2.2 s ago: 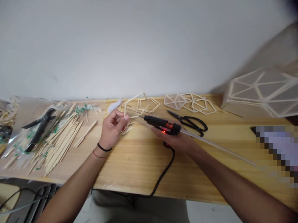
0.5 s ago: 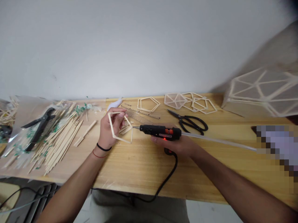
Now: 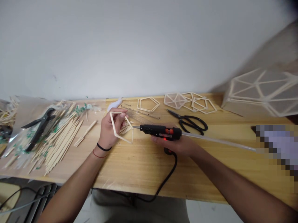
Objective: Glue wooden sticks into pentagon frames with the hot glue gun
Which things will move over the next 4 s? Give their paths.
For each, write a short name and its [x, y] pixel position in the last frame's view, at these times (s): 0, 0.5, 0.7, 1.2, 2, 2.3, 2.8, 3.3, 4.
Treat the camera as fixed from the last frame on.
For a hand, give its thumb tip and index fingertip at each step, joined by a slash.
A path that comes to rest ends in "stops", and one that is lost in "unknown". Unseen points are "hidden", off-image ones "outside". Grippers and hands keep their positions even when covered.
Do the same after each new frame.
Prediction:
black hot glue gun: [163, 132] [163, 132] [162, 132] [165, 126] [169, 117] [170, 114] stops
wooden stick pentagon frame: [122, 126] [121, 125] [121, 124] [129, 116] [139, 115] [142, 113] stops
left hand: [127, 113]/[127, 113] [127, 113]/[126, 112] [127, 112]/[126, 112] [127, 112]/[123, 116] [132, 115]/[126, 120] stops

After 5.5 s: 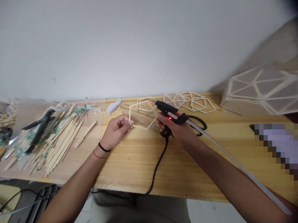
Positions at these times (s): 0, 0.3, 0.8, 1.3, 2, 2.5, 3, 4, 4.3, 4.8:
wooden stick pentagon frame: [143, 115] [143, 115] [142, 117] [141, 118] [141, 119] [141, 121] [141, 122] stops
left hand: [137, 121]/[129, 128] [136, 121]/[129, 127] [133, 120]/[130, 106] [133, 119]/[130, 110] [134, 119]/[130, 110] [134, 118]/[129, 115] [133, 116]/[127, 118] [133, 115]/[129, 121] stops
right hand: [155, 115]/[158, 119] [154, 115]/[158, 120] [153, 117]/[158, 122] [153, 116]/[157, 122] [153, 116]/[157, 124] [153, 117]/[155, 123] [153, 117]/[156, 123] [154, 117]/[156, 123] [154, 117]/[156, 123] [152, 118]/[155, 125]

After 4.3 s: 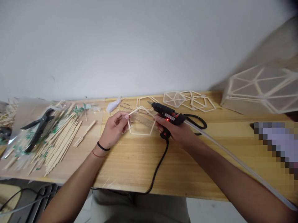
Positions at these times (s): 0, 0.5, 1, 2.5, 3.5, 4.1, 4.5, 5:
black hot glue gun: [169, 114] [168, 115] [168, 116] [167, 116] [167, 117] [165, 119] [162, 121] [167, 116]
wooden stick pentagon frame: [141, 122] [141, 123] [141, 123] [141, 124] [141, 125] [140, 126] [139, 129] [141, 124]
right hand: [154, 116]/[155, 122] [152, 117]/[155, 125] [152, 117]/[155, 125] [151, 118]/[154, 125] [151, 119]/[154, 126] [149, 123]/[152, 128] [148, 126]/[151, 128] [151, 118]/[154, 125]

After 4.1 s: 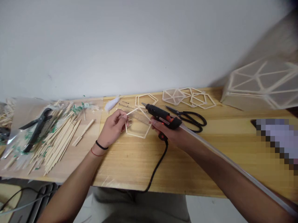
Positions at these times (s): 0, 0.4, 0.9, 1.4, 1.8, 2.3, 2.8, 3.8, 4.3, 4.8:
wooden stick pentagon frame: [138, 124] [137, 127] [139, 122] [139, 124] [138, 126] [138, 128] [138, 128] [138, 128] [139, 129] [140, 133]
left hand: [129, 115]/[127, 121] [132, 118]/[129, 124] [131, 116]/[127, 121] [132, 116]/[129, 119] [131, 117]/[132, 112] [131, 120]/[134, 114] [131, 121]/[134, 112] [131, 121]/[135, 113] [130, 122]/[136, 113] [134, 121]/[134, 120]

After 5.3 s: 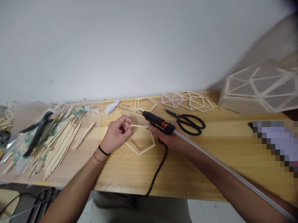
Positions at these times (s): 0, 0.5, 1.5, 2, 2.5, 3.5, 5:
black hot glue gun: [159, 123] [159, 122] [159, 122] [159, 123] [159, 123] [156, 125] [152, 130]
right hand: [146, 127]/[150, 130] [146, 126]/[151, 130] [146, 127]/[150, 129] [146, 127]/[149, 129] [146, 127]/[150, 130] [146, 129]/[151, 133] [145, 134]/[151, 137]

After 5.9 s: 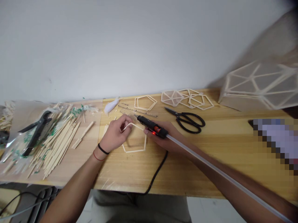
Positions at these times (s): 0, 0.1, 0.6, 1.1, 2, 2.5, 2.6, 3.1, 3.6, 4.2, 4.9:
right hand: [143, 132]/[149, 134] [143, 131]/[149, 135] [143, 132]/[149, 134] [144, 131]/[151, 135] [144, 133]/[149, 136] [144, 133]/[150, 136] [144, 132]/[150, 136] [144, 132]/[150, 136] [144, 132]/[150, 136] [144, 133]/[148, 136] [142, 135]/[143, 137]

